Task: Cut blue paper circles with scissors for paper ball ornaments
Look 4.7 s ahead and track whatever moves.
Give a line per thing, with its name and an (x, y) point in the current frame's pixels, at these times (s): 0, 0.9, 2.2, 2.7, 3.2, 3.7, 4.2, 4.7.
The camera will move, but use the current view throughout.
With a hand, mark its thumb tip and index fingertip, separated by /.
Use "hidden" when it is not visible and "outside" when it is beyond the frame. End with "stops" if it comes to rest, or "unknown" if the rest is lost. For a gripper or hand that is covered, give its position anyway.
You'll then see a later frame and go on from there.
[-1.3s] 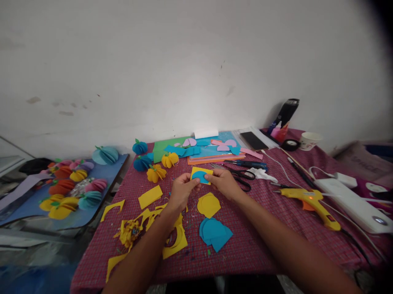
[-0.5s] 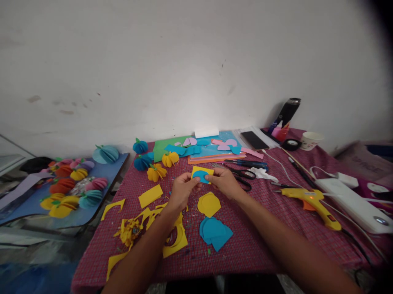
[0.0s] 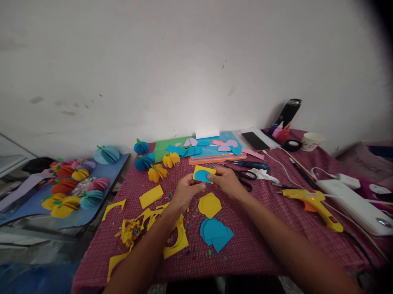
yellow paper with blue round template: (203, 175) (202, 180) (201, 184) (199, 183) (189, 176) (180, 170) (172, 166) (173, 168)
black-handled scissors: (239, 176) (239, 176) (239, 176) (239, 176) (231, 175) (220, 180) (184, 183) (182, 187)
left hand: (206, 185)/(203, 178) (203, 182)/(204, 181) (202, 184)/(200, 184) (200, 186)/(199, 185) (192, 178)/(192, 176) (185, 172)/(183, 169) (175, 168)/(173, 164) (176, 168)/(175, 164)
right hand: (208, 176)/(212, 180) (206, 182)/(209, 185) (206, 185)/(210, 187) (214, 174)/(211, 176) (242, 183)/(240, 178) (226, 188)/(220, 176) (195, 186)/(192, 184) (192, 189)/(191, 187)

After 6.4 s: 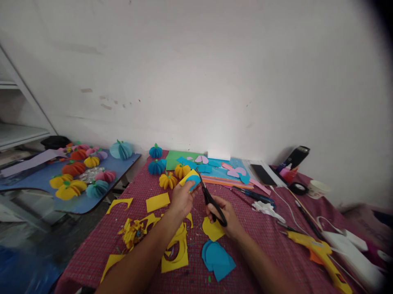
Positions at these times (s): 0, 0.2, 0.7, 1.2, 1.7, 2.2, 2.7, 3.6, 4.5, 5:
yellow paper with blue round template: (192, 180) (192, 180) (193, 180) (193, 181) (194, 181) (194, 182) (194, 183) (196, 184) (195, 185) (198, 188)
black-handled scissors: (209, 199) (209, 199) (209, 200) (210, 199) (211, 199) (212, 200) (213, 200) (214, 200) (216, 201) (218, 201)
left hand: (196, 181)/(193, 177) (195, 181)/(194, 177) (195, 181)/(193, 177) (197, 182)/(196, 179) (198, 183)/(196, 180) (198, 183)/(196, 179) (197, 184)/(197, 180) (199, 186)/(199, 184) (200, 188)/(199, 185) (201, 190)/(201, 189)
right hand: (209, 205)/(206, 203) (209, 205)/(206, 204) (209, 206)/(207, 207) (210, 206)/(207, 201) (211, 206)/(208, 203) (212, 207)/(209, 204) (214, 207)/(211, 205) (215, 207)/(213, 207) (217, 209)/(214, 207) (219, 210)/(216, 206)

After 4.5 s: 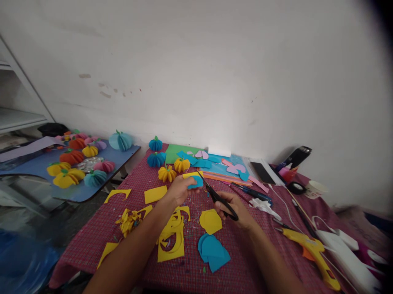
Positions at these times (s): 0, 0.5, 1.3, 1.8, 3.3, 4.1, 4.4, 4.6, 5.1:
yellow paper with blue round template: (195, 180) (197, 182) (197, 183) (198, 185) (200, 190) (200, 192) stops
black-handled scissors: (215, 196) (216, 197) (217, 198) (218, 199) (220, 202) stops
left hand: (199, 182)/(199, 180) (200, 184)/(200, 183) (200, 185)/(200, 184) (200, 187)/(201, 186) (201, 193)/(204, 192) (201, 195)/(204, 195) (201, 196)/(204, 195) (202, 196)/(205, 195) (202, 199)/(205, 199)
right hand: (215, 204)/(212, 202) (217, 205)/(214, 201) (218, 205)/(215, 204) (220, 208)/(215, 203) (221, 210)/(215, 205) stops

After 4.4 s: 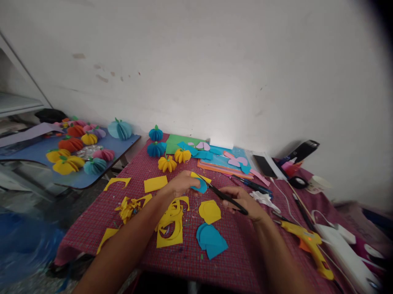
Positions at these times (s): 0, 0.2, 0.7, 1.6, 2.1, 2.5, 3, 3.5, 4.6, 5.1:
yellow paper with blue round template: (200, 183) (200, 184) (201, 185) (201, 188) (200, 189) (200, 189) (200, 190) (200, 186) (205, 181) (201, 174)
black-handled scissors: (221, 195) (222, 195) (221, 196) (223, 198) (223, 200) (223, 200) (223, 200) (234, 203) (253, 210) (238, 203)
left hand: (201, 186)/(204, 186) (202, 187)/(205, 186) (202, 190)/(205, 190) (202, 192)/(204, 192) (202, 194)/(203, 193) (202, 194)/(203, 193) (200, 195)/(202, 194) (200, 190)/(200, 190) (204, 182)/(205, 183) (200, 176)/(200, 176)

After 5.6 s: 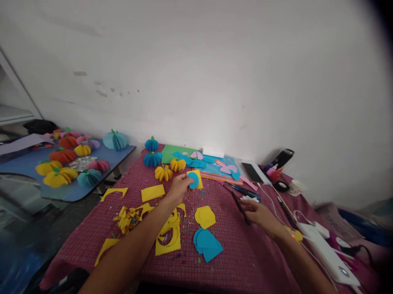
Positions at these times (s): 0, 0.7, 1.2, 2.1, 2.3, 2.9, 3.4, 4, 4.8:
yellow paper with blue round template: (195, 180) (191, 176) (184, 171) (194, 179) (194, 179) stops
black-handled scissors: (239, 204) (210, 184) (205, 194) (208, 192) stops
left hand: (194, 180)/(194, 180) (190, 177)/(190, 176) (186, 172)/(184, 171) (196, 180)/(194, 180) stops
right hand: (240, 211)/(237, 204) (209, 195)/(207, 186) (206, 202)/(205, 204) (207, 198)/(206, 201) stops

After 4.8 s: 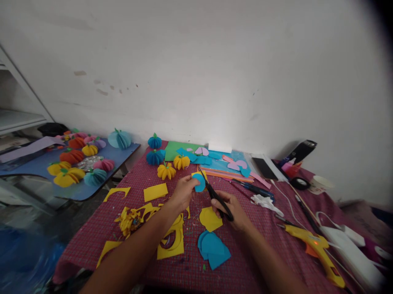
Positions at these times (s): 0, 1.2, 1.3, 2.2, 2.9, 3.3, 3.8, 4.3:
yellow paper with blue round template: (199, 181) (200, 183) (200, 183) (200, 185) (201, 185) (201, 188) stops
left hand: (201, 182)/(199, 182) (201, 184)/(201, 184) (201, 184)/(201, 184) (201, 186)/(202, 185) (200, 185)/(202, 184) (201, 188)/(201, 188) (200, 189)/(201, 189) (201, 191)/(203, 191)
right hand: (212, 201)/(212, 202) (214, 201)/(214, 203) (214, 201)/(214, 202) (215, 202)/(213, 201) (216, 203)/(215, 203) (218, 203)/(214, 202) (219, 205)/(217, 205) (220, 206)/(217, 205)

